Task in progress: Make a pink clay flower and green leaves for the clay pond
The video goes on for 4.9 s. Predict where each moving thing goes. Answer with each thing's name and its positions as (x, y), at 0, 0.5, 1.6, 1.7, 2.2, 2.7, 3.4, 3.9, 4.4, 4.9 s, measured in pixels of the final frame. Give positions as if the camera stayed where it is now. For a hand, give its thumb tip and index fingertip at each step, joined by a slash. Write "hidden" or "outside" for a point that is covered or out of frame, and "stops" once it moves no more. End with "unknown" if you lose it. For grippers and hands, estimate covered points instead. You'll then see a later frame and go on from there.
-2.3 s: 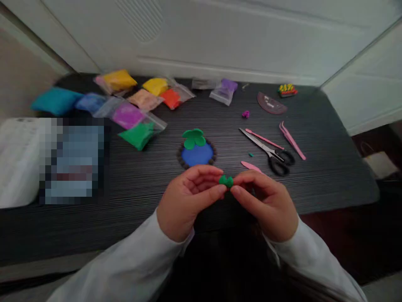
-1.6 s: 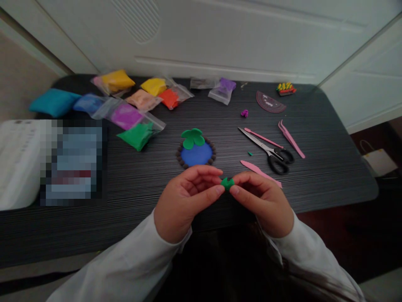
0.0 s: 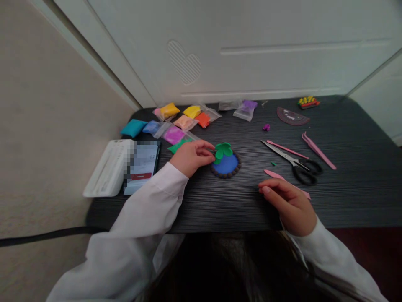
small green clay lily pad: (217, 159) (216, 159) (229, 197) stops
left hand: (217, 159)/(216, 150) (220, 160)/(220, 149) (232, 199)/(232, 193) (226, 184)/(224, 178) (226, 147)/(223, 146) (224, 148)/(222, 145) (223, 145)/(221, 146) (224, 145)/(222, 145) (224, 144)/(222, 145) (220, 142)/(222, 144)
right hand: (263, 191)/(259, 187) (269, 188)/(262, 186) (263, 190)/(258, 188) (262, 191)/(258, 189) (236, 138)/(233, 137) (233, 144)/(229, 142) (233, 147)/(228, 147) stops

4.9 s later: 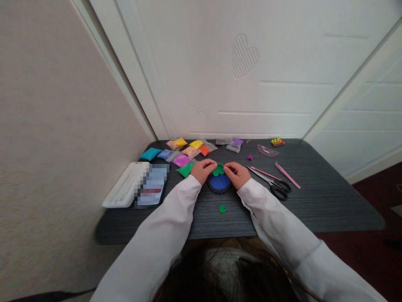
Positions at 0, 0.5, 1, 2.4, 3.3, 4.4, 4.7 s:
left hand: (216, 165)/(218, 167) (209, 173)/(216, 163) (216, 176)/(216, 168) (216, 173)/(216, 165) (217, 174)/(217, 162) (217, 173)/(216, 163) (214, 177)/(214, 159)
right hand: (225, 168)/(222, 169) (229, 169)/(224, 165) (226, 176)/(220, 163) stops

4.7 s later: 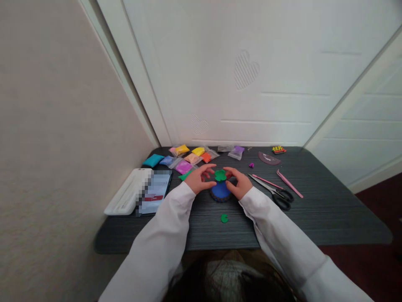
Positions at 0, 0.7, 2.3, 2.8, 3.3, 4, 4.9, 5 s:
bag of pink clay: (173, 151) hidden (214, 123) (216, 115) (217, 114) (216, 117) (215, 120) (218, 126)
left hand: (217, 184)/(217, 167) (185, 152)/(185, 150) (205, 126)/(199, 129) (213, 124)/(212, 119) (221, 128)/(222, 125) (220, 126)/(220, 126) (222, 126)/(221, 132) (223, 128)/(223, 133)
right hand: (229, 183)/(223, 169) (235, 176)/(232, 167) (234, 140)/(230, 136) (232, 128)/(228, 128) (227, 130)/(223, 131) (226, 132)/(221, 126) (223, 134)/(221, 133) (224, 137)/(223, 137)

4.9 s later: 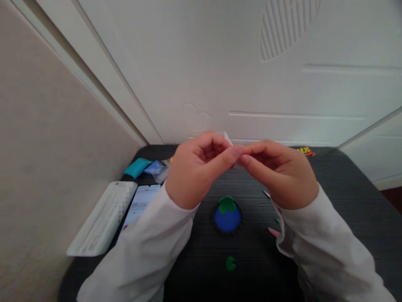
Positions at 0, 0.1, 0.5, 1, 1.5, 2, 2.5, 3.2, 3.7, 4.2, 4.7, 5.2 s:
small green clay lily pad: (231, 263) (231, 263) (231, 263) (235, 269) (216, 237) (219, 214) (223, 213) (219, 214) (218, 213) (219, 215) stops
bag of pink clay: (229, 140) (233, 146) (231, 170) (233, 174) stops
left hand: (242, 148)/(237, 155) (243, 149)/(240, 154) (224, 250)/(222, 248) (233, 274)/(234, 263) (218, 244)/(214, 233) (219, 216)/(216, 211) (224, 213)/(223, 209) (219, 213)/(215, 211) (217, 210)/(214, 208) (225, 224)/(220, 212) (227, 221)/(223, 215) (226, 218)/(223, 216)
right hand: (242, 161)/(236, 157) (240, 155)/(238, 155) (243, 162)/(242, 164) (257, 164)/(256, 161) (245, 207)/(241, 199) (240, 206)/(236, 200) (240, 206)/(236, 200) (239, 205)/(236, 199) (239, 205)/(235, 199) (239, 205)/(235, 199) (312, 201)/(303, 189) (280, 223)/(278, 219)

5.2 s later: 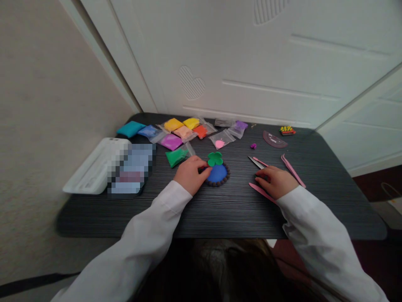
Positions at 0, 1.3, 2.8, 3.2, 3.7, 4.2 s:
small green clay lily pad: (209, 169) (206, 191) (208, 193) (208, 193) (207, 192) (209, 198)
left hand: (212, 169)/(210, 170) (205, 194)/(205, 188) (207, 199)/(207, 190) (208, 199)/(207, 190) (205, 196)/(205, 188) (208, 201)/(210, 193)
right hand: (257, 179)/(256, 177) (232, 208)/(230, 204) (236, 215)/(233, 198) (235, 217)/(231, 200) (236, 214)/(231, 200) (233, 205)/(230, 203)

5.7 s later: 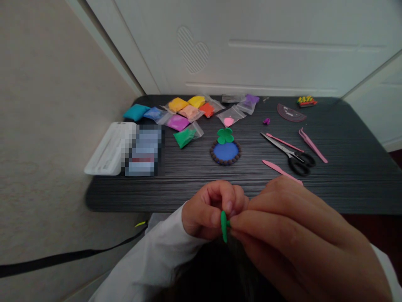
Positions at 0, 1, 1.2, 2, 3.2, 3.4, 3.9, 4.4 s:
small green clay lily pad: (224, 226) (244, 191) (250, 194) (244, 197) (221, 166) (210, 147) (215, 142) (218, 140)
left hand: (225, 227)/(221, 217) (230, 194)/(234, 179) (240, 213)/(239, 186) (237, 202)/(236, 182) (219, 170)/(217, 163) (211, 151)/(208, 147) (215, 143)/(211, 141) (222, 141)/(216, 139)
right hand: (243, 229)/(232, 243) (250, 198)/(246, 192) (251, 200)/(250, 196) (248, 202)/(244, 198) (250, 181)/(247, 170) (249, 149)/(245, 145) (244, 135)/(242, 134) (245, 136)/(241, 135)

